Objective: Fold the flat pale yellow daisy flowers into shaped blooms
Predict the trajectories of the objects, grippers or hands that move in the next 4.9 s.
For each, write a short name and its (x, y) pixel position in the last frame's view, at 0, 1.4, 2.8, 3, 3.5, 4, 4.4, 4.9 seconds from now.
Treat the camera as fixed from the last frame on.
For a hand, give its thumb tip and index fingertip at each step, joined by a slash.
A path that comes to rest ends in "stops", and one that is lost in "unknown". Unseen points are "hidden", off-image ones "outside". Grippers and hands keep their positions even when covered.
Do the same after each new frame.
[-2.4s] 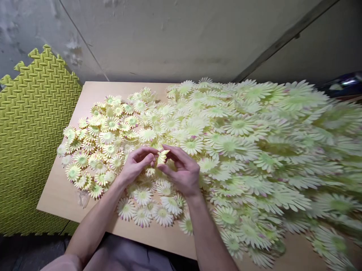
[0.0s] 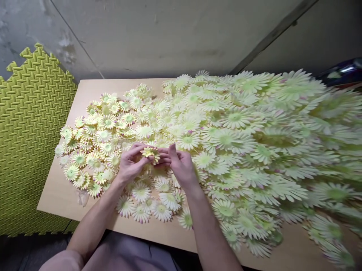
stack of pale yellow daisy petal layers: (150, 154) (150, 153) (158, 154) (158, 155) (159, 157) (157, 158) (155, 154) (156, 154)
left hand: (154, 160)/(153, 149) (151, 157)/(152, 147) (156, 163)/(161, 149) (157, 166)/(160, 151) (156, 165)/(159, 149) (158, 168)/(162, 150) (157, 166)/(158, 144) (156, 166)/(159, 144)
right hand: (169, 146)/(157, 153) (163, 151)/(151, 154) (157, 158)/(158, 147) (160, 159)/(158, 147) (158, 164)/(159, 149) (162, 161)/(155, 149) (163, 156)/(163, 149) (158, 161)/(161, 151)

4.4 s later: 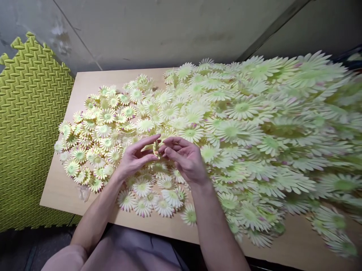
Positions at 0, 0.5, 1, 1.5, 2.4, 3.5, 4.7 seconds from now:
left hand: (158, 161)/(158, 138) (157, 160)/(160, 138) (157, 161)/(159, 139) (157, 161)/(161, 143) (154, 152)/(159, 143) (153, 155)/(154, 138) (155, 160)/(153, 137)
right hand: (164, 150)/(164, 143) (159, 155)/(162, 145) (158, 154)/(162, 145) (158, 152)/(162, 145) (157, 153)/(166, 149) (157, 155)/(173, 154) (161, 150)/(159, 151)

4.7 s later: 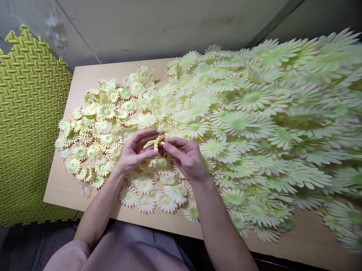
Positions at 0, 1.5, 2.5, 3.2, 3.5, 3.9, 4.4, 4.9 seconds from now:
left hand: (157, 156)/(155, 132) (152, 145)/(150, 132) (156, 151)/(152, 138) (153, 143)/(150, 130) (152, 142)/(151, 132) (163, 151)/(153, 143) (156, 145)/(147, 145) (154, 143)/(150, 149)
right hand: (163, 146)/(161, 147) (175, 167)/(181, 143) (159, 144)/(159, 148) (155, 151)/(160, 142) (157, 148)/(161, 141) (157, 145)/(159, 139) (154, 152)/(159, 147) (155, 152)/(160, 149)

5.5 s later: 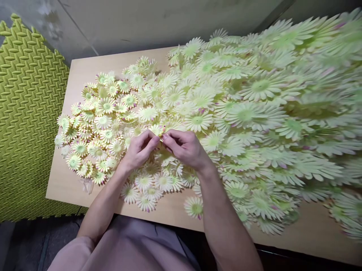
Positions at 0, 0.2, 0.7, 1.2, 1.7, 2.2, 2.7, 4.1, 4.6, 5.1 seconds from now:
stack of pale yellow daisy petal layers: (158, 134) (157, 137) (129, 124) (160, 135) (158, 136) (154, 135) (119, 122) (160, 139) stops
left hand: (161, 139)/(154, 147) (154, 134)/(148, 147) (123, 121)/(131, 134) (161, 140)/(155, 141) (159, 139)/(155, 144) (151, 132)/(147, 144) (113, 121)/(125, 133) (160, 140)/(163, 135) stops
right hand: (162, 138)/(170, 150) (161, 138)/(169, 151) (198, 117)/(192, 134) (166, 133)/(169, 148) (165, 138)/(164, 150) (160, 138)/(161, 150) (215, 115)/(201, 132) (162, 137)/(163, 148) (162, 138)/(162, 148) (160, 140)/(159, 147)

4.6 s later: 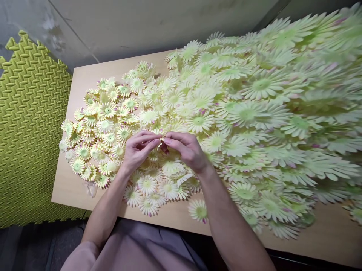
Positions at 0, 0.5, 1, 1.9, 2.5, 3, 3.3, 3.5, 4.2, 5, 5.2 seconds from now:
stack of pale yellow daisy petal layers: (161, 142) (161, 139) (152, 134) (161, 139) (162, 139) (160, 136) (146, 133) (139, 129) (155, 131) (164, 133) (162, 133)
flat pale yellow daisy layer: hidden hidden hidden hidden hidden hidden (164, 136) (193, 121) hidden hidden hidden
left hand: (161, 142)/(163, 137) (161, 143)/(162, 138) (149, 133)/(146, 136) (160, 141)/(161, 138) (160, 142)/(161, 139) (160, 141)/(158, 139) (141, 131)/(140, 134) (132, 128)/(133, 132) (147, 132)/(144, 128) (162, 145)/(159, 135) (160, 145)/(158, 135)
right hand: (163, 140)/(164, 150) (161, 142)/(161, 150) (181, 134)/(180, 143) (164, 140)/(169, 152) (164, 141)/(171, 153) (161, 142)/(163, 152) (171, 139)/(173, 151) (198, 128)/(194, 140) (166, 137)/(166, 129) (159, 141)/(163, 139) (160, 141)/(162, 138)

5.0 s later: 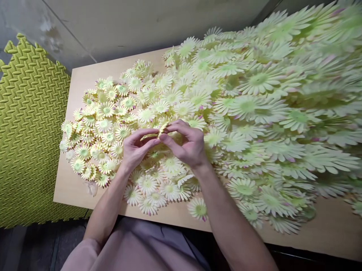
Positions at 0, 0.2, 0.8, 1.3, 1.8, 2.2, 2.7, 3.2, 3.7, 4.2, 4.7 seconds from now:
stack of pale yellow daisy petal layers: (162, 131) (160, 131) (162, 132) (163, 138) (163, 141) (153, 135) (147, 129) (158, 132) stops
flat pale yellow daisy layer: hidden hidden hidden hidden hidden hidden (203, 89) (204, 101) stops
left hand: (160, 143)/(157, 133) (158, 142)/(156, 133) (156, 141)/(156, 134) (156, 143)/(155, 137) (157, 152)/(155, 141) (146, 133)/(146, 136) (137, 128)/(136, 133) (154, 137)/(153, 132) (155, 137)/(154, 134) (154, 136)/(154, 133) (152, 135)/(153, 135)
right hand: (157, 139)/(162, 136) (159, 139)/(160, 136) (159, 143)/(160, 138) (160, 152)/(161, 145) (161, 156)/(162, 149) (159, 142)/(159, 143) (192, 126)/(186, 138) (157, 144)/(157, 135) (157, 141)/(157, 136) stops

